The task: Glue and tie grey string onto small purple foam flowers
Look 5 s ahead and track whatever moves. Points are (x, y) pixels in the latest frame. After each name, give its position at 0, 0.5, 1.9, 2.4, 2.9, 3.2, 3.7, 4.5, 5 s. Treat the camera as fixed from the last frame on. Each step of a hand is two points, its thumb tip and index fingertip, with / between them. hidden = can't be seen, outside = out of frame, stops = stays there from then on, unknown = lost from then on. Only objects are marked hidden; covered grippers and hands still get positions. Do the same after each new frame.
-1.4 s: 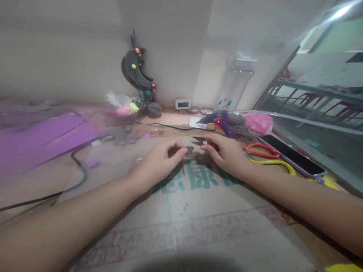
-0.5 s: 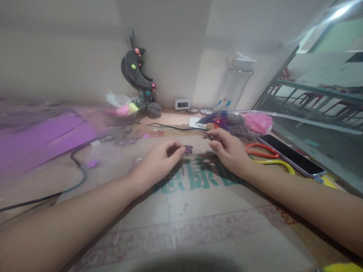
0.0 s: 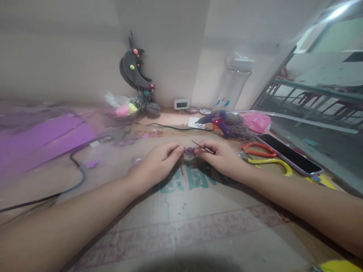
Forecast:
purple foam flower with grey string: (189, 152) (190, 151) (184, 144) stops
small thread snips: (204, 148) (204, 146) (198, 147) (198, 147) (199, 145) (197, 147) stops
left hand: (184, 148)/(184, 159) (185, 150)/(185, 156) (180, 145)/(180, 152) (180, 145)/(180, 152) (180, 144)/(179, 152) (180, 142)/(177, 152) (180, 143)/(178, 155) stops
right hand: (194, 151)/(195, 158) (195, 149)/(196, 156) (201, 149)/(193, 143) stops

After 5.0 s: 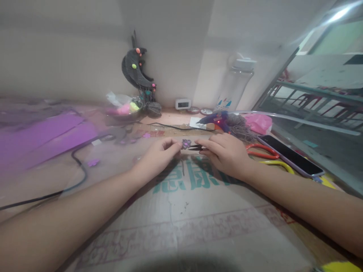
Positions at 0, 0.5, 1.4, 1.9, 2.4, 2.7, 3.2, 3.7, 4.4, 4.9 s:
purple foam flower with grey string: (186, 144) (188, 146) (192, 152) (189, 148) (197, 160) (190, 151) (140, 148) stops
purple foam flower: (147, 135) (147, 135) (147, 135) (147, 135) (147, 135) (147, 135) (147, 135) (148, 135) (160, 138) (170, 141)
small thread snips: (199, 148) (207, 150) (207, 146) (204, 139) stops
left hand: (183, 143)/(180, 154) (184, 145)/(181, 156) (189, 152)/(189, 156) (187, 148)/(184, 154) (193, 162)/(192, 164) (185, 152)/(181, 157) (136, 137)/(130, 141) (150, 135)/(158, 134) (147, 124)/(149, 128) (170, 141)/(174, 137)
right hand: (202, 150)/(196, 144) (204, 151)/(197, 143) (197, 149)/(194, 150) (202, 141)/(196, 139) (204, 142)/(200, 135) (203, 141)/(199, 139) (203, 141)/(199, 139) (202, 141)/(198, 141) (202, 142)/(198, 141) (202, 141)/(199, 136)

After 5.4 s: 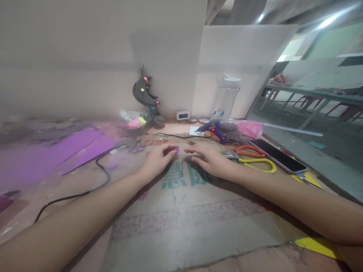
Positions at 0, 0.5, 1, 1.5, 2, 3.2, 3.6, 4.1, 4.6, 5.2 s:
purple foam flower: (177, 150) (180, 153) (183, 156) (186, 159) hidden (176, 147) stops
blue hot glue gun: (212, 128) (212, 128) (212, 128) (212, 128) (212, 128) (211, 127) (213, 124) (207, 137) (205, 143) (206, 139)
short piece of grey string: (187, 157) (185, 161) (187, 158) (185, 159) (189, 150) (184, 151) (183, 150) (181, 151) stops
left hand: (176, 150)/(178, 147) (173, 154)/(180, 156) (188, 163)/(189, 167) (187, 159)/(189, 160) (182, 154)/(181, 160) (175, 146)/(176, 147) stops
right hand: (191, 158)/(183, 153) (192, 156)/(191, 158) (196, 154)/(195, 156) (192, 158)/(189, 162) (203, 141)/(200, 141) (215, 136)/(222, 132) (217, 133)/(218, 128) (203, 143)/(203, 144) (201, 149)/(203, 148) (203, 145)/(204, 146)

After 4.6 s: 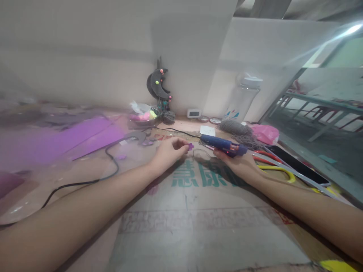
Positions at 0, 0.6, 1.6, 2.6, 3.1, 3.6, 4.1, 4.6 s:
blue hot glue gun: (221, 144) (222, 140) (217, 150) stops

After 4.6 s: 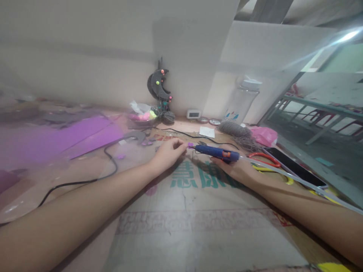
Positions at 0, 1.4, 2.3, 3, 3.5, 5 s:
blue hot glue gun: (216, 153) (216, 152) (217, 151) (217, 152) (217, 152) (224, 129)
right hand: (212, 157)/(216, 158) (213, 156)/(216, 156) (213, 156)/(217, 157) (213, 158)/(217, 158) (213, 156)/(216, 156) (228, 136)/(228, 131)

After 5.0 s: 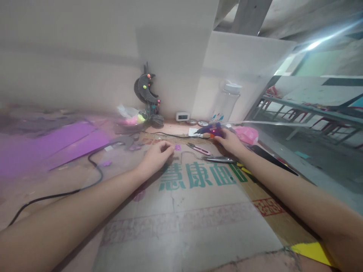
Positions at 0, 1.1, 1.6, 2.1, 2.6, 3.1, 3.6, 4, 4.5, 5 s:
purple foam flower: (178, 147) (177, 146) (177, 146) (177, 146) (178, 147) (181, 150) (181, 151) (184, 155) stops
short piece of grey string: (185, 153) (183, 154) (183, 155) (183, 157) (186, 164) (186, 155) (186, 155) (187, 157) (185, 159) (185, 159)
left hand: (176, 147)/(173, 153) (174, 146)/(172, 152) (175, 146)/(173, 152) (175, 146)/(173, 152) (176, 147)/(173, 152) (178, 150)/(176, 155) (178, 150)/(176, 155) (180, 154)/(179, 158) (180, 155)/(180, 160) (184, 160)/(184, 153)
right hand: (215, 136)/(215, 131) (185, 159)/(184, 161) (189, 157)/(183, 152) (193, 162)/(183, 160) (190, 161)/(187, 163) (190, 155)/(186, 154) (187, 158)/(187, 155) (189, 155)/(186, 156) stops

